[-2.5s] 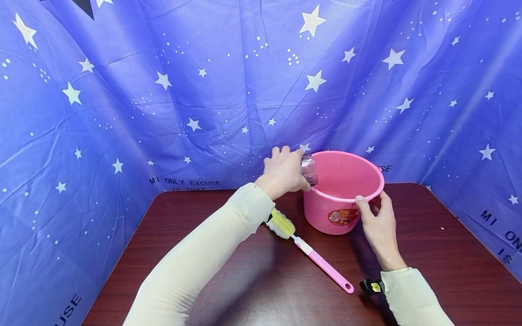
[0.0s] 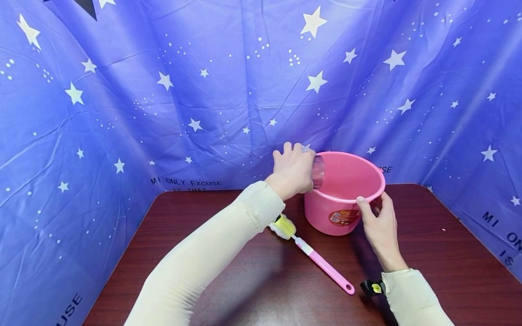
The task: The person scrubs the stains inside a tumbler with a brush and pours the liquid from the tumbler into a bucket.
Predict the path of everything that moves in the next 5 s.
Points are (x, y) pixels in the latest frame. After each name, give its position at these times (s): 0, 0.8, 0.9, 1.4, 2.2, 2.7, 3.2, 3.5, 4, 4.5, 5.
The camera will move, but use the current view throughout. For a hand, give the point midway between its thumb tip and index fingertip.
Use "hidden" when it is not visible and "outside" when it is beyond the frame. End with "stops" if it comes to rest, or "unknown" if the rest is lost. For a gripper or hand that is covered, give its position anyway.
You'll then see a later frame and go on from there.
dark translucent glass tumbler: (315, 170) (311, 170) (310, 170) (303, 170) (300, 173) (296, 175) (290, 180) (287, 184) (280, 188) (274, 194) (269, 199)
left hand: (317, 173) (317, 172) (316, 172) (312, 172) (308, 176) (302, 176) (298, 180) (294, 185) (288, 190) (284, 195) (277, 201)

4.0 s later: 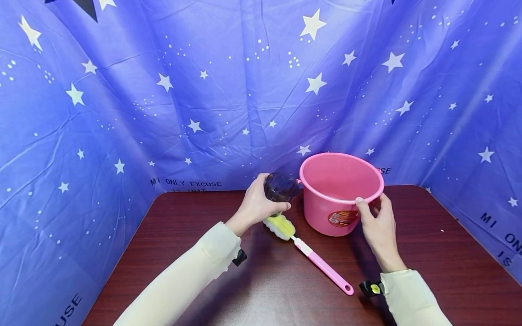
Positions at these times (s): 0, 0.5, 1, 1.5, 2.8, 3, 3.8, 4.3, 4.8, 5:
dark translucent glass tumbler: (280, 189) (274, 195) (269, 200) (263, 205) (248, 214) (247, 215) (242, 219) stops
left hand: (288, 191) (283, 196) (277, 202) (271, 206) (256, 215) (254, 216) (248, 219) stops

